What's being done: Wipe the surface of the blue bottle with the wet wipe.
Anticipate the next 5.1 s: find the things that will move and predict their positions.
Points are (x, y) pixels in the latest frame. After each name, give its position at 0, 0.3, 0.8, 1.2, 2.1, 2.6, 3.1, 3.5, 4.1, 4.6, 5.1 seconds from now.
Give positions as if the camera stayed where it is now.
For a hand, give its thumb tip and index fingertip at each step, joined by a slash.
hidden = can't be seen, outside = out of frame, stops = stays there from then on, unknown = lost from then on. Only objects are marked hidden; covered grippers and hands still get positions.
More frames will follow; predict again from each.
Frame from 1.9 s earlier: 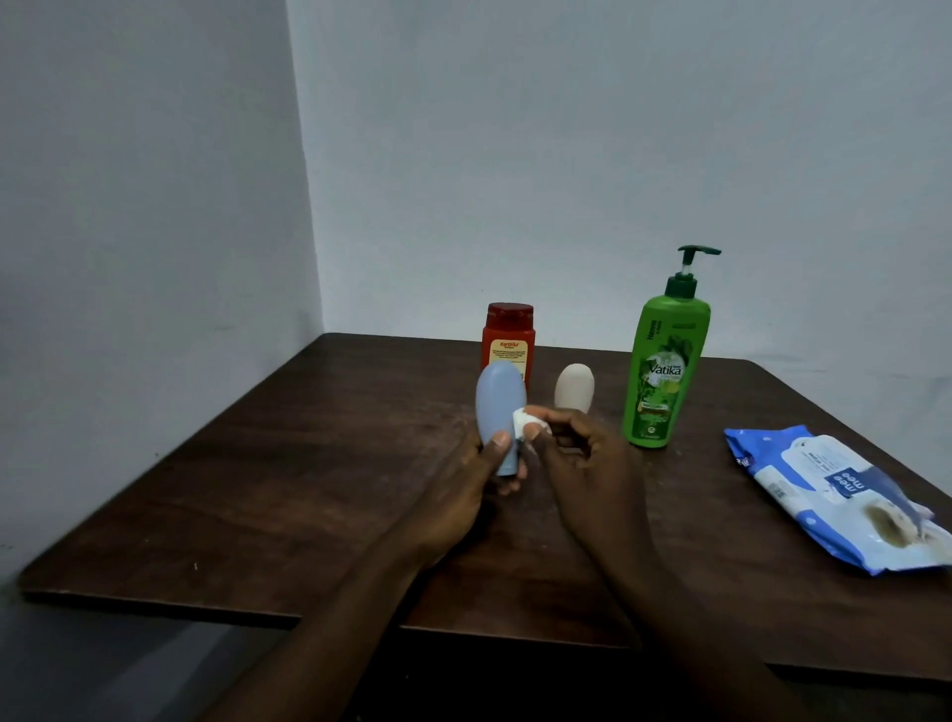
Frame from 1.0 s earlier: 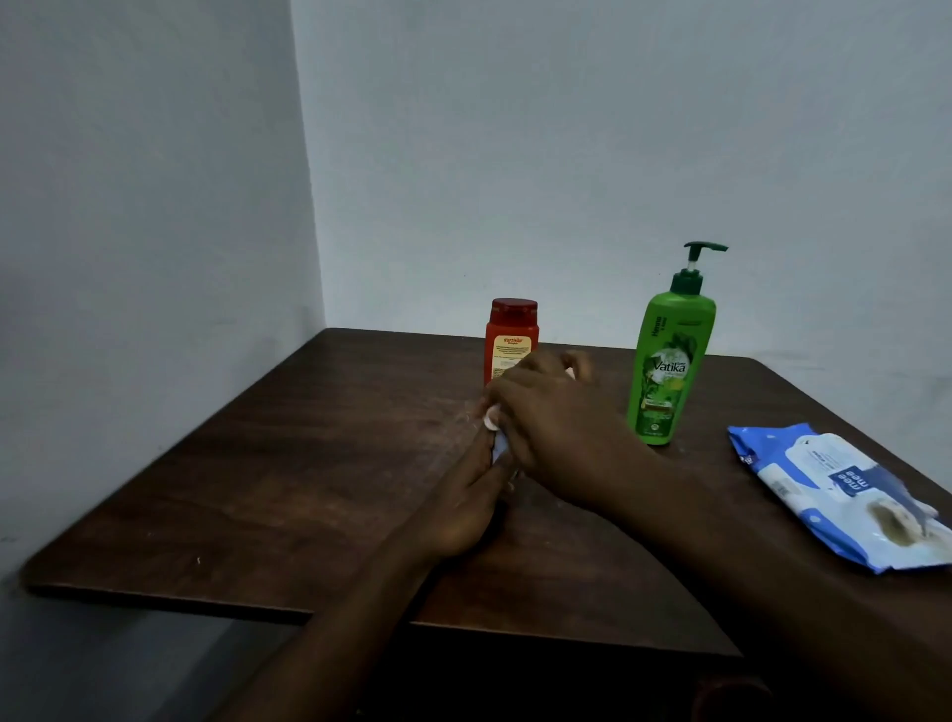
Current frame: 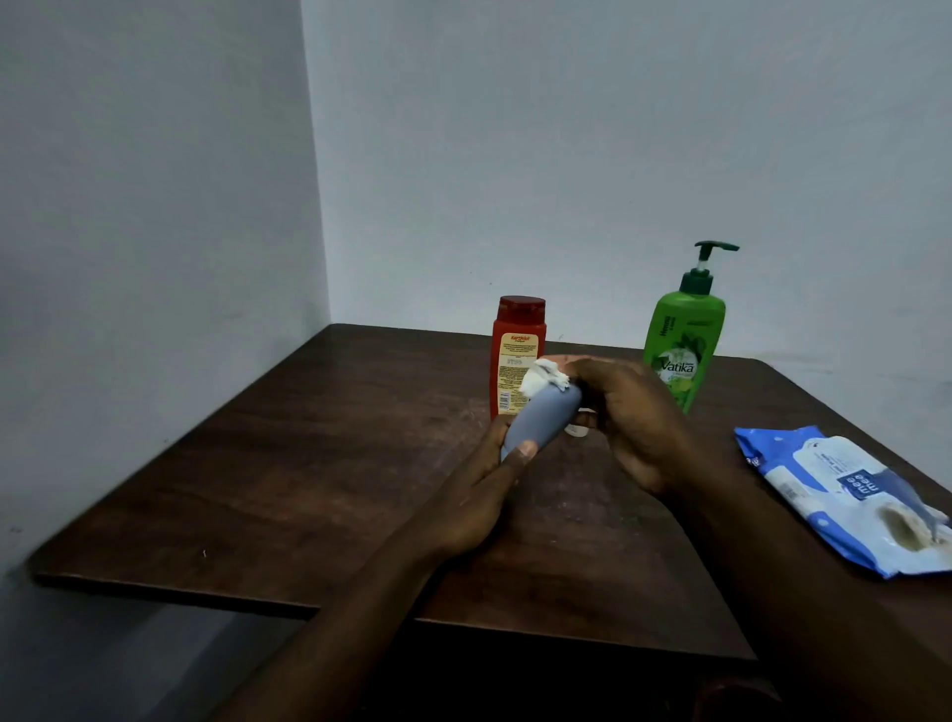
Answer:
small blue squeeze bottle: (538, 418) (542, 417) (531, 414) (526, 416) (536, 432) (538, 426) (508, 414) (513, 406) (515, 410) (500, 409) (521, 413)
white wet wipe: (543, 377) (550, 376) (561, 394) (542, 385) (568, 410) (563, 425) (536, 446) (541, 450) (553, 450) (535, 459) (549, 457)
left hand: (535, 430)/(505, 412) (536, 428)/(513, 416) (526, 429)/(534, 436) (542, 432)/(518, 403) (538, 456)/(540, 415) (557, 480)/(531, 427) (532, 463)/(518, 428) (527, 443)/(525, 426) (539, 458)/(519, 417) (526, 442)/(511, 412) (521, 441)/(516, 405)
right hand: (568, 364)/(542, 364) (575, 380)/(557, 377) (575, 406)/(577, 386) (560, 387)/(551, 359) (592, 412)/(572, 391) (571, 427)/(571, 399) (544, 459)/(542, 432) (552, 455)/(551, 437) (565, 453)/(564, 438) (548, 462)/(543, 440) (555, 458)/(554, 443)

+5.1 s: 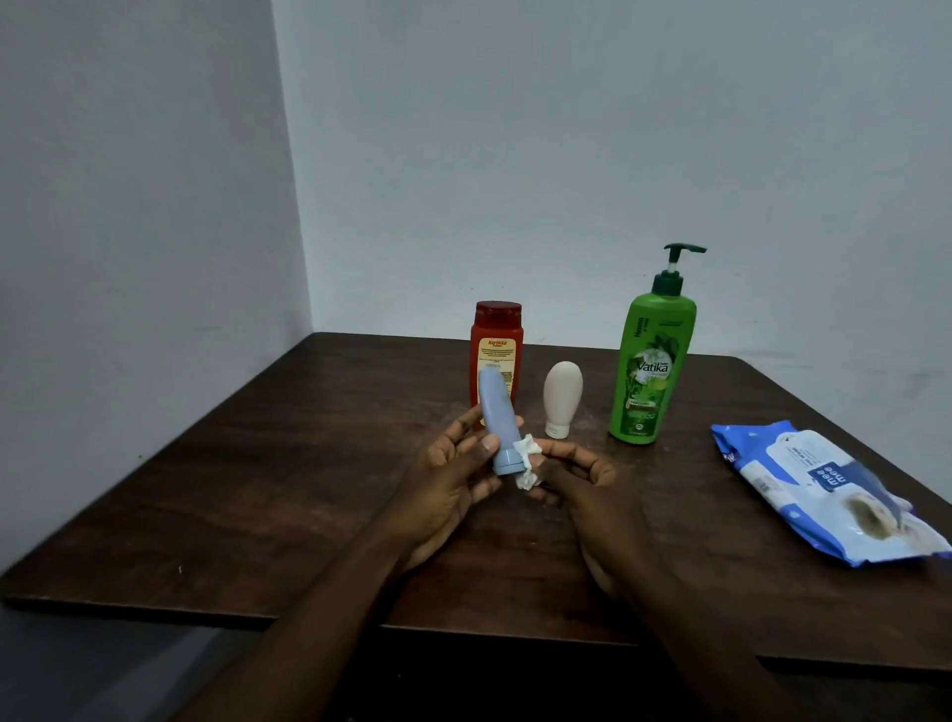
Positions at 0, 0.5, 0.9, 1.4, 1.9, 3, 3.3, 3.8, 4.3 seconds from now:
small blue squeeze bottle: (498, 417) (493, 419) (489, 416) (485, 412) (468, 425) (472, 430) (471, 427) (465, 412) (424, 401)
white wet wipe: (527, 460) (519, 460) (521, 461) (521, 455) (509, 441) (515, 438) (506, 447) (489, 454) (443, 434)
left hand: (498, 444)/(494, 409) (505, 458)/(498, 421) (506, 448)/(506, 423) (503, 442)/(501, 419) (485, 429)/(499, 425) (480, 432)/(490, 429) (490, 442)/(500, 434) (477, 445)/(451, 417) (432, 432)/(418, 406)
right hand: (532, 461)/(531, 445) (521, 463)/(523, 443) (524, 459)/(520, 447) (529, 453)/(528, 436) (518, 441)/(522, 423) (523, 436)/(516, 420) (515, 440)/(509, 423) (492, 444)/(490, 434) (455, 426)/(442, 412)

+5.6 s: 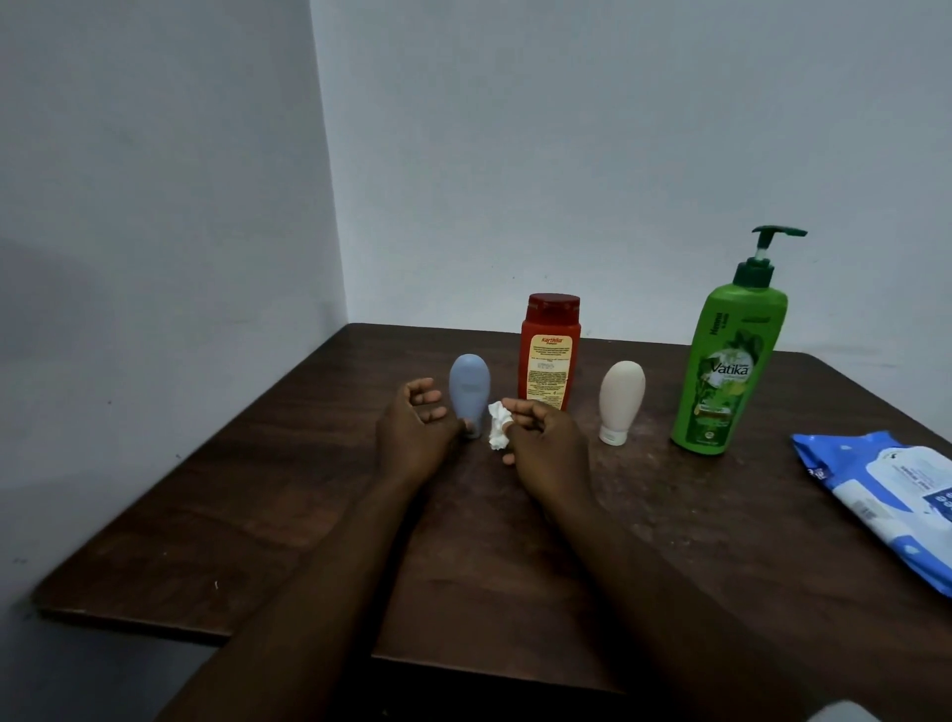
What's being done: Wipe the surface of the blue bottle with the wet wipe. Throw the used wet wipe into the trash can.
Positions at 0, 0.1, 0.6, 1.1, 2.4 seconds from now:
white wet wipe: (498, 424) (503, 427) (533, 477) (606, 493) (917, 670)
left hand: (473, 424)/(432, 383) (469, 424)/(428, 387) (529, 461)/(517, 434) (602, 499)/(593, 479) (888, 628)/(861, 596)
right hand: (512, 419)/(506, 397) (517, 423)/(511, 400) (552, 476)/(539, 457) (640, 498)/(624, 478) (920, 690)/(927, 675)

